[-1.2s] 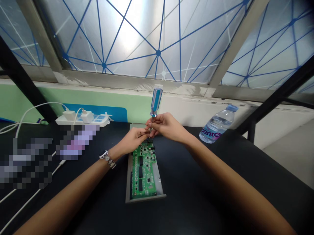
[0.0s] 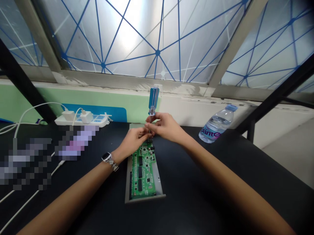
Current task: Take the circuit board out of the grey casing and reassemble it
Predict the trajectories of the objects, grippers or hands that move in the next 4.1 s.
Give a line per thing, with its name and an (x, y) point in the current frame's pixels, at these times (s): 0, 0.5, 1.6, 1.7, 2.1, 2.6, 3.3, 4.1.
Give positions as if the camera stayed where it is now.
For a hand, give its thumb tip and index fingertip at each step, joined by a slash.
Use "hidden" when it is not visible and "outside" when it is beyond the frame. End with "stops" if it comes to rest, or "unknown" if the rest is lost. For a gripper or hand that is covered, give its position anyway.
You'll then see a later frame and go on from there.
blue-handled screwdriver: (152, 113) (151, 113) (151, 114) (150, 114) (149, 114) (169, 119) (186, 130) (187, 141)
left hand: (152, 135)/(153, 136) (152, 134)/(154, 134) (152, 135)/(153, 137) (152, 135)/(153, 137) (147, 136)/(150, 134) (143, 143)/(146, 141) (145, 150)/(147, 146) (149, 150)/(151, 151)
right hand: (147, 127)/(148, 125) (151, 127)/(149, 127) (147, 128)/(145, 127) (146, 128)/(146, 125) (149, 128)/(148, 128) (163, 128)/(162, 127) (175, 131)/(180, 131) (178, 139)/(183, 140)

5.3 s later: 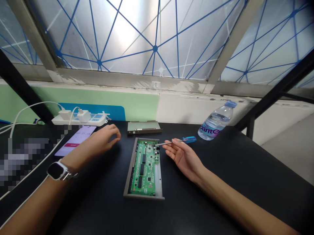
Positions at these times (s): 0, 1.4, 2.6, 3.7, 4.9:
blue-handled screwdriver: (178, 142) (170, 147) (148, 101) (143, 111) (144, 111)
left hand: (119, 138)/(118, 140) (113, 144)/(114, 146) (145, 127)/(148, 124) (143, 133)/(144, 133) (137, 144)/(143, 134)
right hand: (172, 139)/(175, 141) (167, 144)/(169, 146) (140, 114)/(144, 114) (139, 123)/(138, 124) (139, 111)/(149, 116)

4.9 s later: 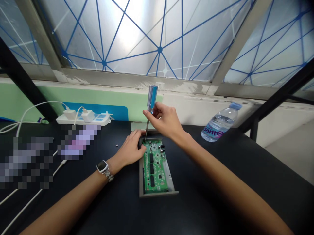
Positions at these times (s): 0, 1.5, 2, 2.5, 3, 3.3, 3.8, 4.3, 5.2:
left hand: (142, 145)/(147, 135) (143, 146)/(148, 134) (143, 146)/(148, 136) (148, 135)/(152, 128) (147, 133)/(150, 130) stops
right hand: (145, 112)/(155, 117) (145, 114)/(154, 117) (146, 114)/(154, 118) (146, 115)/(148, 117) (140, 111)/(155, 118) (142, 110)/(154, 118) (144, 112)/(151, 117) (139, 113)/(157, 118) (140, 112)/(154, 120)

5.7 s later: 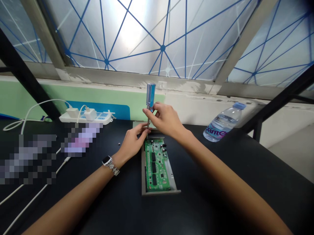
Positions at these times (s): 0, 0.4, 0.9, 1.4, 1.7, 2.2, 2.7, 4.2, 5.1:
left hand: (149, 130)/(152, 124) (149, 130)/(152, 127) (151, 130)/(152, 129) (152, 129)/(150, 130) (153, 128)/(154, 131) (154, 130)/(155, 130) (149, 130)/(151, 132) (143, 143)/(143, 138) (150, 131)/(152, 133)
right hand: (144, 110)/(151, 117) (145, 112)/(148, 117) (147, 120)/(149, 122) (148, 120)/(149, 122) (147, 120)/(147, 121) (144, 121)/(152, 122) (143, 121)/(146, 123) (144, 119)/(144, 123) (144, 121)/(142, 119)

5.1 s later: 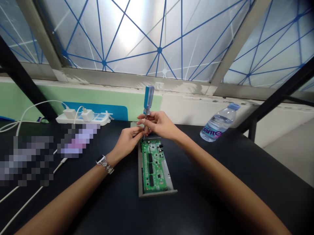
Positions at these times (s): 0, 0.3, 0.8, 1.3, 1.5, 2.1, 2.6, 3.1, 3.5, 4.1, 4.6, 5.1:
right hand: (141, 122)/(139, 120) (140, 124)/(146, 123) (142, 122)/(145, 127) (139, 124)/(141, 129) (140, 123)/(140, 128) (142, 121)/(148, 122) (145, 122)/(144, 123) (141, 125)/(146, 126) (146, 123)/(145, 125) (140, 127)/(139, 125) (143, 124)/(147, 123) (143, 122)/(141, 122)

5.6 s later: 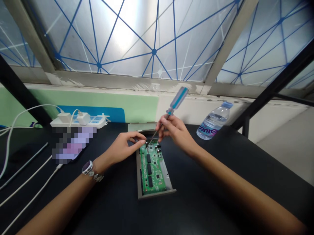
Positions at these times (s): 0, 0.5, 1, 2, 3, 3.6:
blue-handled screwdriver: (167, 115) (183, 133) stops
left hand: (145, 142)/(146, 140) (148, 155)/(147, 151) (147, 152)/(147, 153) (146, 148)/(148, 149) stops
right hand: (160, 118)/(161, 123) (174, 135)/(179, 134) (175, 136)/(180, 135) (177, 134)/(182, 134) stops

